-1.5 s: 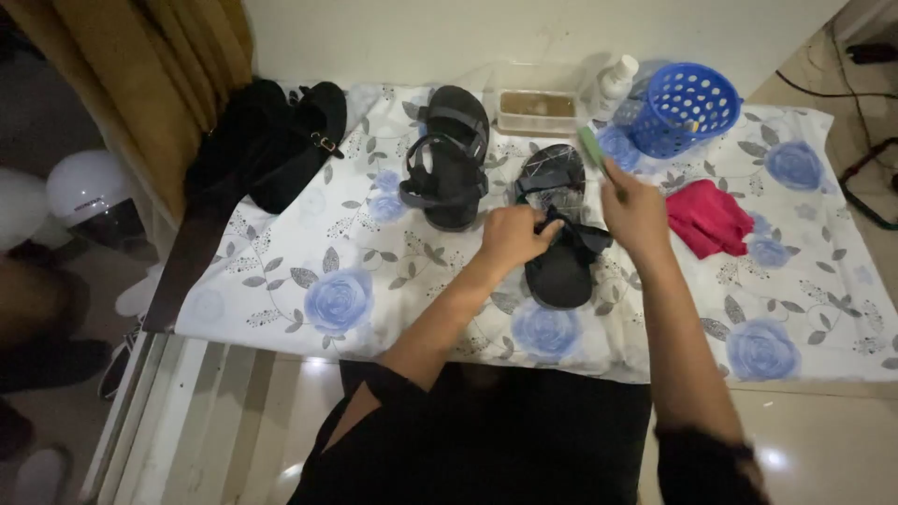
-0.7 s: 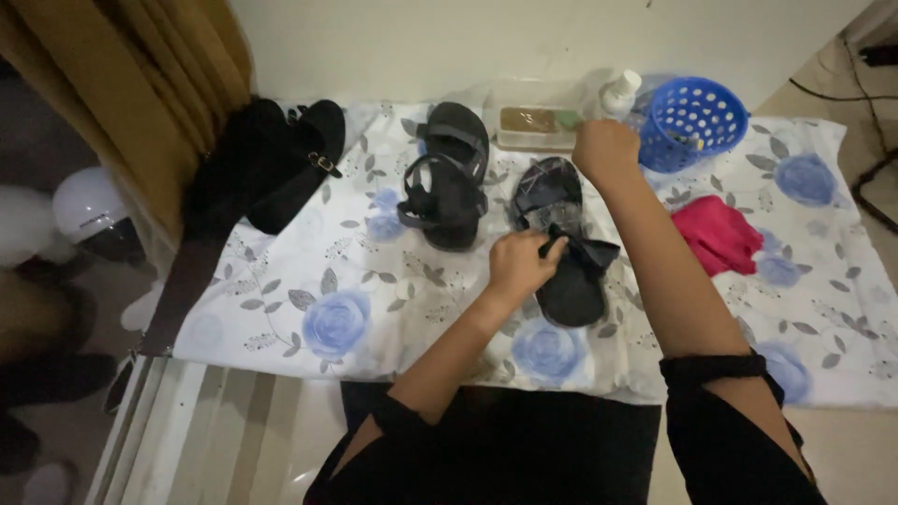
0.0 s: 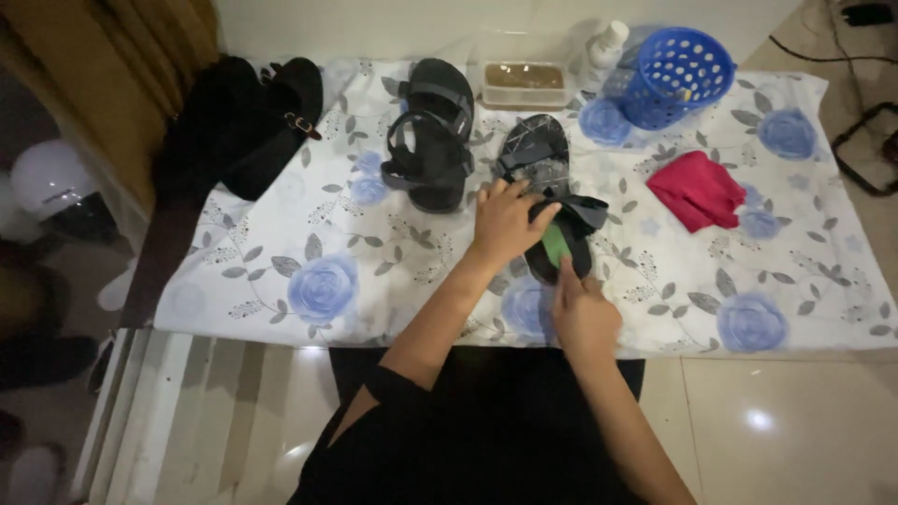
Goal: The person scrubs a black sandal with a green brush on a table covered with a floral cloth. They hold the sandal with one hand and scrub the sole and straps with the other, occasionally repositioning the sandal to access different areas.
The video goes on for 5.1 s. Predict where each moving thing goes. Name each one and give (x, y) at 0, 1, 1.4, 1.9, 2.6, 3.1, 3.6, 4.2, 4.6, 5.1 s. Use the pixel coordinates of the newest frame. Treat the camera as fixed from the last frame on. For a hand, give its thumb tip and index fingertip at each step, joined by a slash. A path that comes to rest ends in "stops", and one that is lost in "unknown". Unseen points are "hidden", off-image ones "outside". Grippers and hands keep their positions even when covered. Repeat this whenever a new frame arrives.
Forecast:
green brush: (561, 257) (549, 240) (551, 239) (553, 244) (570, 272) (571, 258) (550, 255) (551, 275) (541, 258) (566, 262)
right hand: (566, 281)/(565, 259) (549, 268)/(544, 230) (546, 268)/(543, 226) (547, 279)/(539, 237) (571, 320)/(568, 279) (571, 300)/(563, 256) (552, 301)/(546, 256) (562, 322)/(548, 282) (549, 310)/(536, 263) (567, 314)/(559, 267)

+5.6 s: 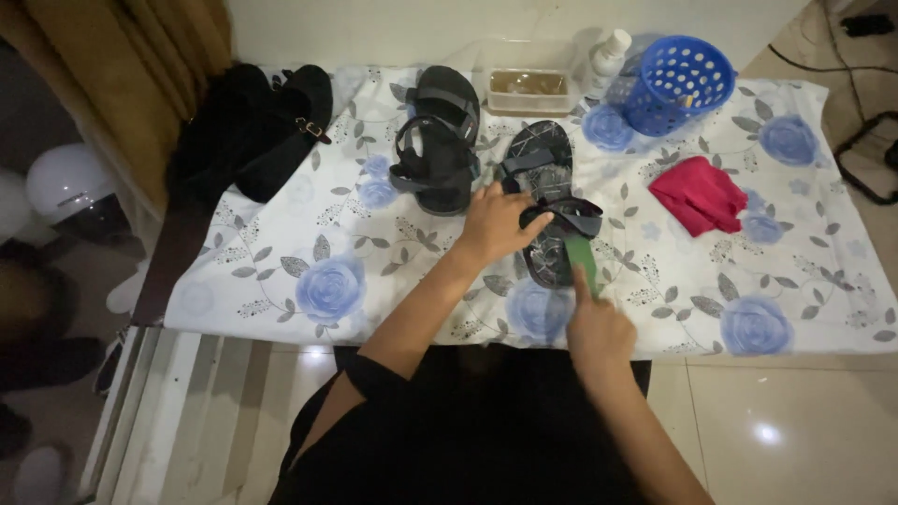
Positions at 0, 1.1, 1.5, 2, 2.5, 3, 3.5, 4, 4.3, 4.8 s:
green brush: (584, 268) (596, 266) (598, 282) (583, 274) (587, 280) (580, 284) (582, 279) (545, 278) (569, 307) (559, 303)
right hand: (593, 311)/(576, 271) (606, 301)/(584, 272) (601, 328)/(591, 285) (578, 319)/(576, 275) (583, 327)/(584, 282) (584, 334)/(578, 290) (579, 327)/(577, 280) (558, 321)/(537, 277) (590, 352)/(565, 312) (581, 347)/(555, 306)

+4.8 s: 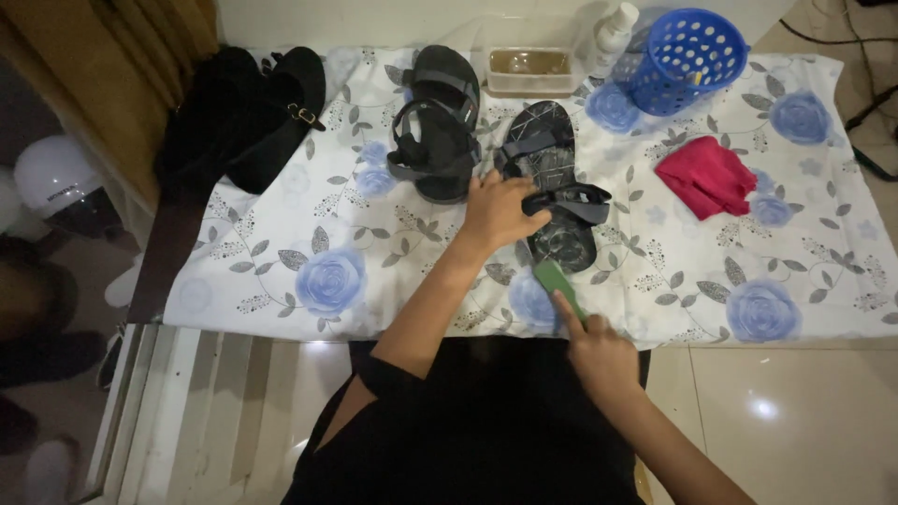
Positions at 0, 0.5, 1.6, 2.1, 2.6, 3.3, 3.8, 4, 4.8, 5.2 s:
green brush: (561, 290) (548, 277) (581, 305) (577, 290) (582, 285) (551, 281) (557, 288) (528, 269) (572, 280) (564, 280)
left hand: (551, 213)/(533, 191) (547, 213)/(533, 190) (542, 208)/(514, 209) (525, 224)/(527, 198) (527, 222)/(530, 201) (527, 219)/(528, 199) stops
right hand: (585, 335)/(557, 294) (563, 323)/(542, 280) (598, 326)/(595, 319) (599, 303)/(601, 281) (598, 294)/(614, 292) (563, 292)/(585, 297) (561, 296)/(572, 324) (538, 280)/(544, 306) (581, 293)/(587, 330) (577, 291)/(583, 326)

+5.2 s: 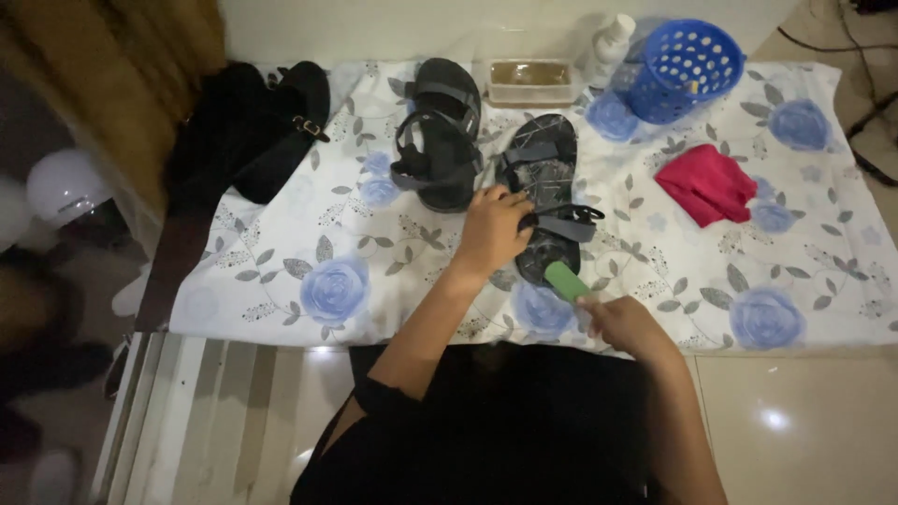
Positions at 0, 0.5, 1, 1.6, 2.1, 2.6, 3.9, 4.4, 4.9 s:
green brush: (572, 289) (560, 277) (575, 269) (593, 282) (589, 278) (581, 256) (546, 282) (583, 269) (559, 267)
left hand: (530, 226)/(531, 209) (534, 224)/(531, 206) (545, 231)/(530, 207) (562, 229)/(530, 205) stops
right hand: (586, 300)/(593, 336) (569, 295)/(573, 324) (583, 282)/(590, 310) (592, 301)/(612, 318) (587, 301)/(604, 317) (578, 274)/(601, 284) (546, 306)/(568, 309) (582, 293)/(601, 304) (557, 286)/(580, 302)

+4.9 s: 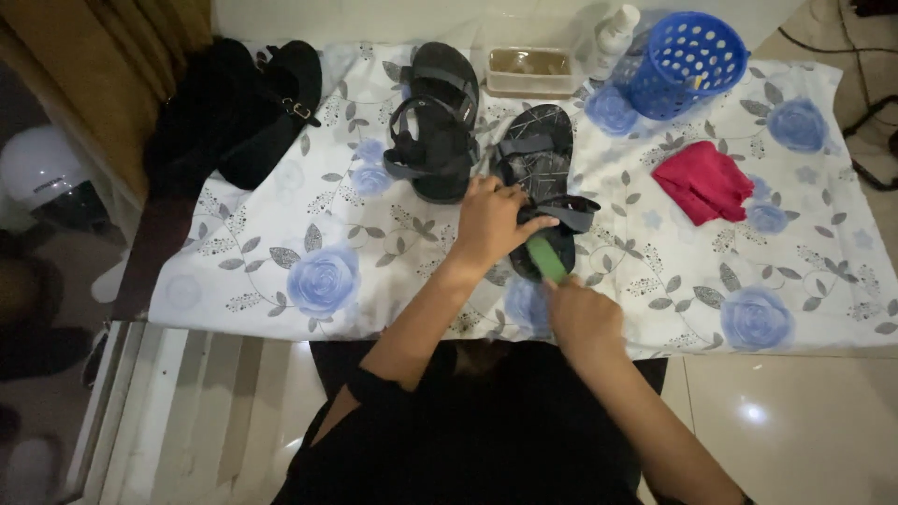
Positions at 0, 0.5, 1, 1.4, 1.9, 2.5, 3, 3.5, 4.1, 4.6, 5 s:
green brush: (550, 264) (543, 250) (536, 263) (544, 259) (542, 273) (576, 272) (578, 266) (577, 263) (561, 274) (576, 253) (579, 258)
left hand: (552, 220)/(524, 206) (555, 219)/(523, 202) (555, 220)/(524, 200) (555, 221)/(524, 203) (553, 219)/(522, 201) (553, 222)/(523, 203) (551, 220)/(522, 206) (550, 219)/(520, 204) (554, 222)/(523, 204) (554, 221)/(524, 203) (533, 225)/(523, 201)
right hand: (548, 284)/(571, 299) (537, 262)/(555, 276) (533, 283)/(555, 300) (541, 282)/(561, 295) (541, 298)/(561, 309) (580, 298)/(596, 307) (574, 288)/(593, 304) (574, 287)/(589, 299) (562, 301)/(581, 314) (574, 276)/(593, 291) (576, 280)/(594, 295)

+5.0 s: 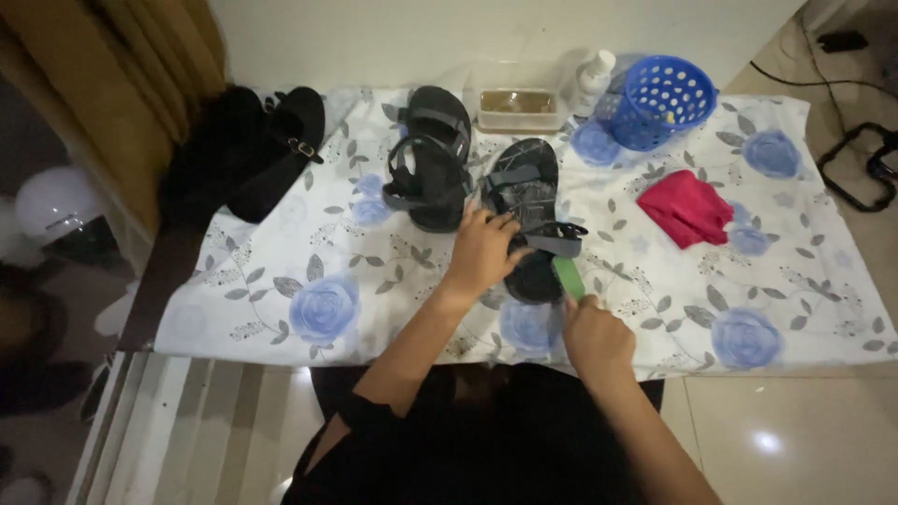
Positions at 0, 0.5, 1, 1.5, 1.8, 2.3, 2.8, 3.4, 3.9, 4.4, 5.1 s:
black sandal with patterned footbed: (530, 219) (542, 234) (547, 239) (547, 236) (549, 236) (551, 235) (543, 238) (545, 240) (543, 237) (545, 240) (533, 239)
green brush: (571, 282) (620, 308) (560, 266) (591, 246) (578, 248) (563, 253) (582, 247) (582, 274) stops
left hand: (526, 252)/(516, 229) (492, 217)/(530, 212) (529, 306)/(518, 246) (512, 299)/(502, 269) (514, 299)/(502, 273) (516, 297)/(503, 274) (503, 290)/(476, 248) (484, 264)/(480, 266) (491, 248)/(486, 253) (499, 241)/(488, 250) (509, 282)/(502, 275)
right hand: (569, 304)/(587, 318) (620, 327)/(608, 346) (558, 274)/(571, 286) (596, 258)/(608, 275) (583, 260)/(597, 279) (572, 274)/(572, 294) (587, 261)/(599, 275) (492, 282)/(504, 316) (484, 266)/(492, 299) (544, 329)/(549, 369) (562, 332)/(581, 322)

